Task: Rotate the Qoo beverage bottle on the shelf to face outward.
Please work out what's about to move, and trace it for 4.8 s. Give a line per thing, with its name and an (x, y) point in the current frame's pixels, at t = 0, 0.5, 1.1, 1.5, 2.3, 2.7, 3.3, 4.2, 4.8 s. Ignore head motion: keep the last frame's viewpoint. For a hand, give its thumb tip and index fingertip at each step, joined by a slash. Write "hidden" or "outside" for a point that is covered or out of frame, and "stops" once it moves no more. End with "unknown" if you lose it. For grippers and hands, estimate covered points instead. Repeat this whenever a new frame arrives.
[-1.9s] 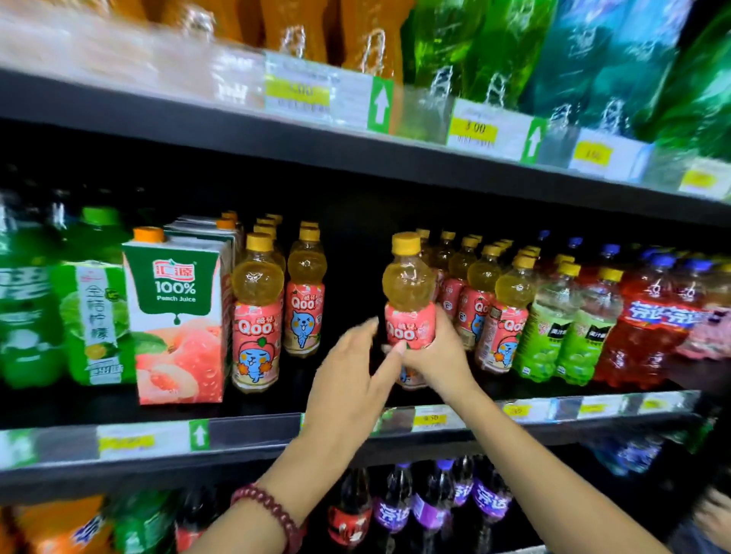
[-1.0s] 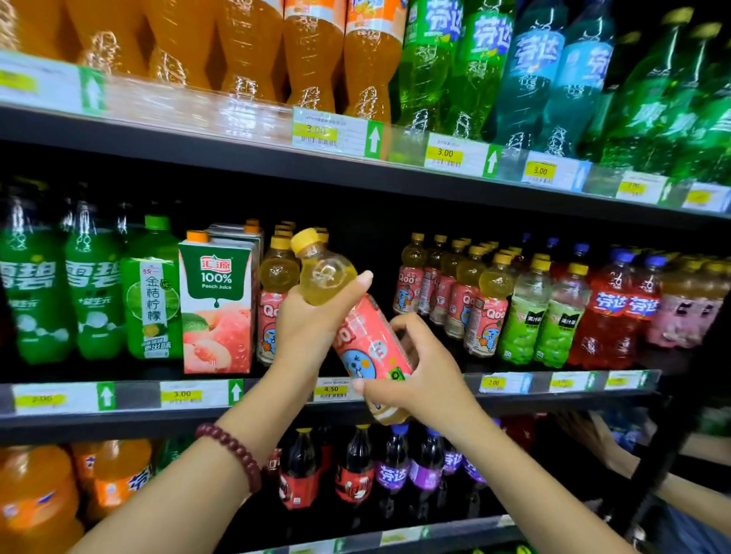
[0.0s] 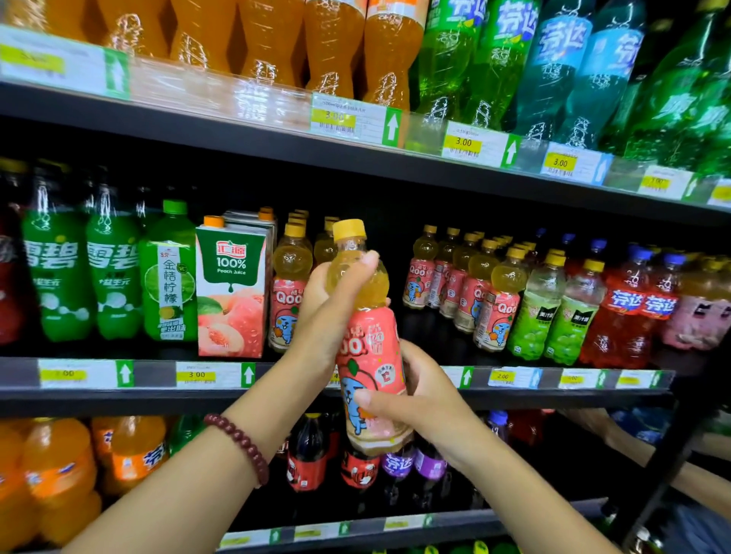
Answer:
Qoo bottle with pink label and yellow cap: (365, 337) (364, 347) (384, 291) (348, 293) (329, 284) (326, 279) (326, 270) stops
Qoo bottle with pink label and yellow cap: (421, 267) (421, 267) (421, 267) (421, 267) (421, 267) (421, 267) (421, 267) (421, 267) (401, 261)
left hand: (387, 264)/(368, 267) (382, 286)/(375, 275) (321, 338)/(300, 351) (296, 389)/(286, 375) (311, 344)/(293, 359) (302, 369)/(286, 382) (306, 363)/(287, 381) (411, 345)/(394, 356) (411, 338)/(390, 350)
right hand: (350, 396)/(363, 353) (371, 399)/(353, 355) (369, 331)/(388, 294) (336, 330)/(357, 299) (317, 322)/(344, 309) (316, 317)/(336, 305) (318, 304)/(327, 302) (417, 293)/(426, 289) (408, 278)/(428, 277)

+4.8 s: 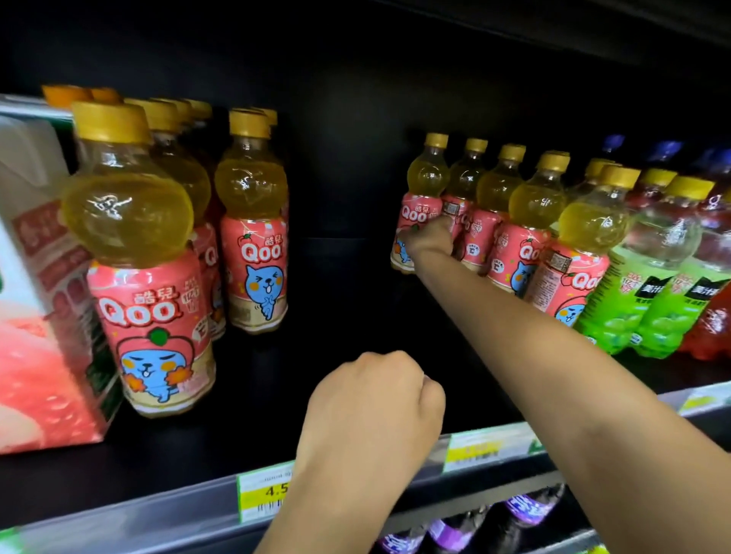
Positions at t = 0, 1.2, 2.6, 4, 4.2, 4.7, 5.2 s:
Qoo bottle with pink label and yellow cap: (420, 203) hidden hidden hidden hidden (130, 301) (146, 292)
left hand: (433, 364)/(391, 402) (541, 324)/(446, 224) unknown
right hand: (402, 227)/(432, 223) (390, 366)/(449, 261) unknown

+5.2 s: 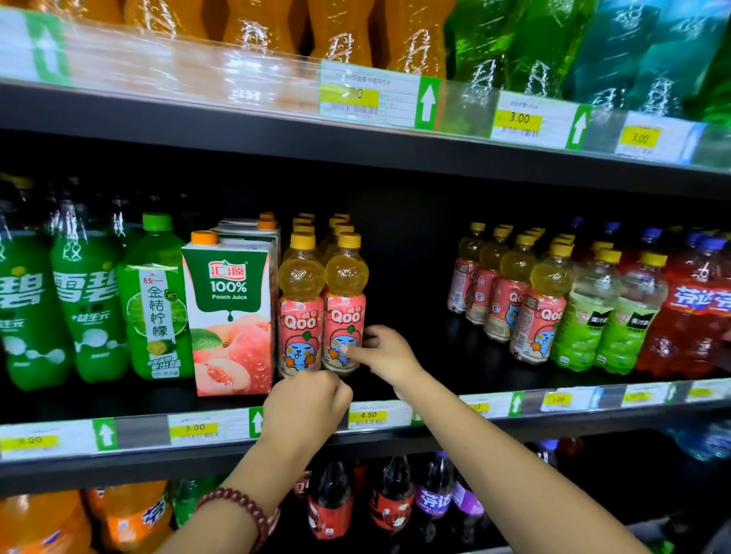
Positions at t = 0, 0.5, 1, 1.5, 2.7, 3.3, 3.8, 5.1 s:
Qoo bottle with pink label and yellow cap: (544, 304) (544, 304) (546, 303) (536, 308) (460, 324) (454, 350) (458, 383) (409, 309)
left hand: (339, 385)/(324, 400) (435, 371)/(419, 385) (467, 366)/(448, 392) (470, 365)/(449, 393) (473, 282)/(460, 275) (449, 262)/(429, 255) (449, 279)/(429, 271) (370, 369)/(354, 389)
right hand: (343, 344)/(357, 332) (511, 311)/(529, 291) (524, 291)/(577, 262) (523, 289)/(557, 270) (455, 390)/(419, 352) (440, 439)/(409, 368) (434, 457)/(406, 384) (392, 363)/(404, 328)

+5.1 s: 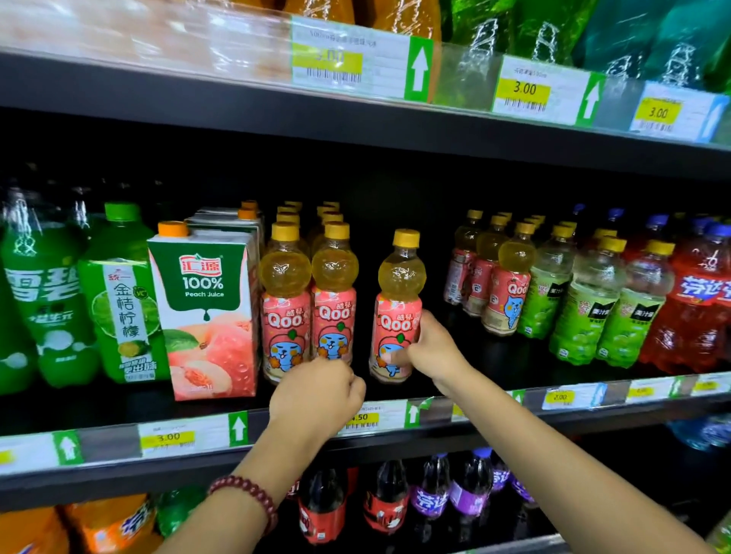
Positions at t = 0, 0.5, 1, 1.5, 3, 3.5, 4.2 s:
Qoo bottle with pink label and yellow cap: (399, 306) (377, 281) (379, 264) stops
Qoo bottle with pink label and yellow cap: (511, 280) (511, 280) (511, 280) (511, 280) (475, 306) (475, 319) (414, 397)
left hand: (358, 369)/(342, 391) (353, 370)/(337, 388) (355, 370)/(336, 387) (456, 363)/(433, 384) (477, 374)/(450, 395) (539, 302)/(473, 256) (474, 331)/(421, 307)
right hand: (383, 361)/(396, 323) (364, 326)/(375, 313) (371, 316)/(383, 320) (479, 319)/(484, 317) (451, 323)/(485, 303) (435, 349)/(495, 311) (385, 493)/(416, 389)

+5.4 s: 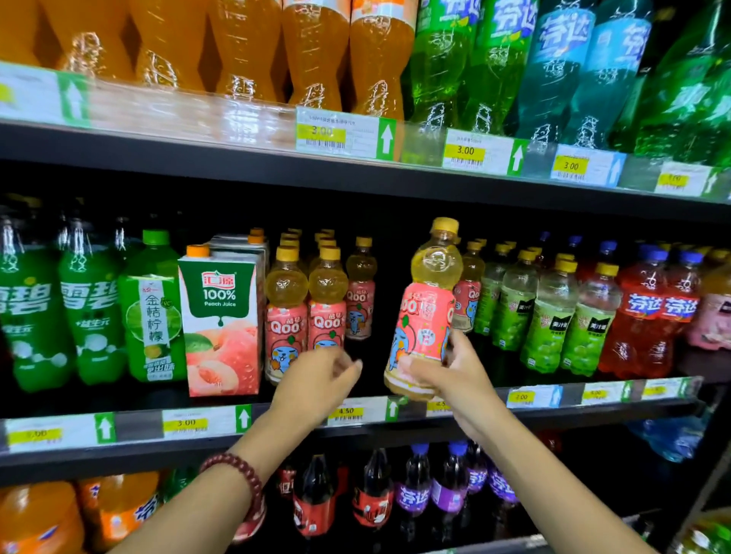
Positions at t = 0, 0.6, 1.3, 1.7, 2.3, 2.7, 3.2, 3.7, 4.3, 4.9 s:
Qoo bottle with pink label and yellow cap: (426, 310) (385, 316) (364, 304) (365, 302) (362, 298) (360, 291) stops
Qoo bottle with pink label and yellow cap: (468, 286) (468, 286) (468, 286) (468, 286) (468, 286) (468, 286) (468, 286) (466, 284) (466, 285) (457, 313)
left hand: (361, 356)/(351, 374) (355, 369)/(336, 395) (355, 369)/(333, 394) (356, 366)/(335, 389) (356, 362)/(336, 385) (352, 381)/(328, 401) (421, 366)/(398, 384) (447, 366)/(429, 379) (449, 363)/(431, 376) (448, 366)/(432, 383)
right hand: (401, 370)/(414, 333) (366, 365)/(385, 329) (354, 351)/(379, 321) (356, 342)/(373, 320) (352, 336)/(365, 320) (352, 326)/(360, 317) (420, 333)/(431, 325) (450, 306)/(468, 294) (450, 303)/(471, 298) (441, 353)/(454, 321)

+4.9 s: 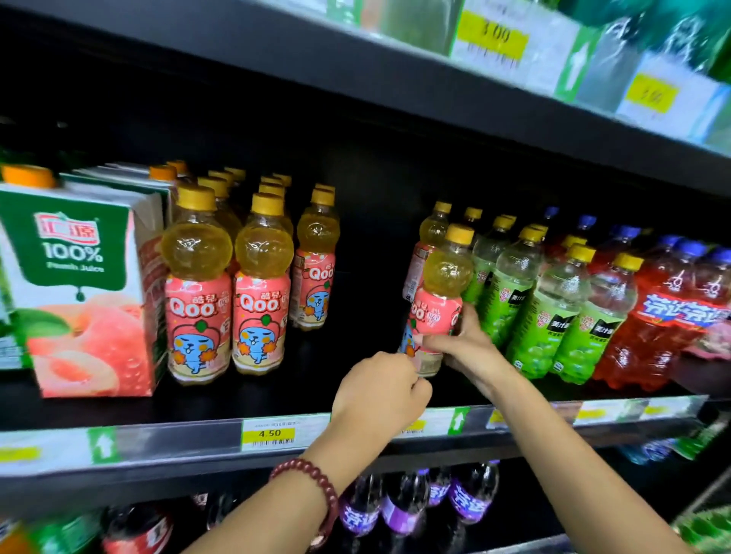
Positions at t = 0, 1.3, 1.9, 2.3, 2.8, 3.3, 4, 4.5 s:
Qoo bottle with pink label and yellow cap: (439, 300) (250, 520) outside (318, 415) (370, 297) (331, 305) (317, 285) (318, 267)
left hand: (420, 373)/(395, 398) (337, 314)/(315, 282) (311, 377)/(334, 299) (370, 305)/(360, 252) (289, 379)/(258, 412) (278, 381)/(246, 406) (279, 381)/(240, 413) (277, 377)/(246, 401)
right hand: (413, 350)/(433, 309) outside/(268, 475) outside/(253, 529) (303, 553)/(322, 396) (342, 367)/(361, 306) (330, 368)/(324, 323) (299, 327)/(318, 305) (304, 306)/(318, 288)

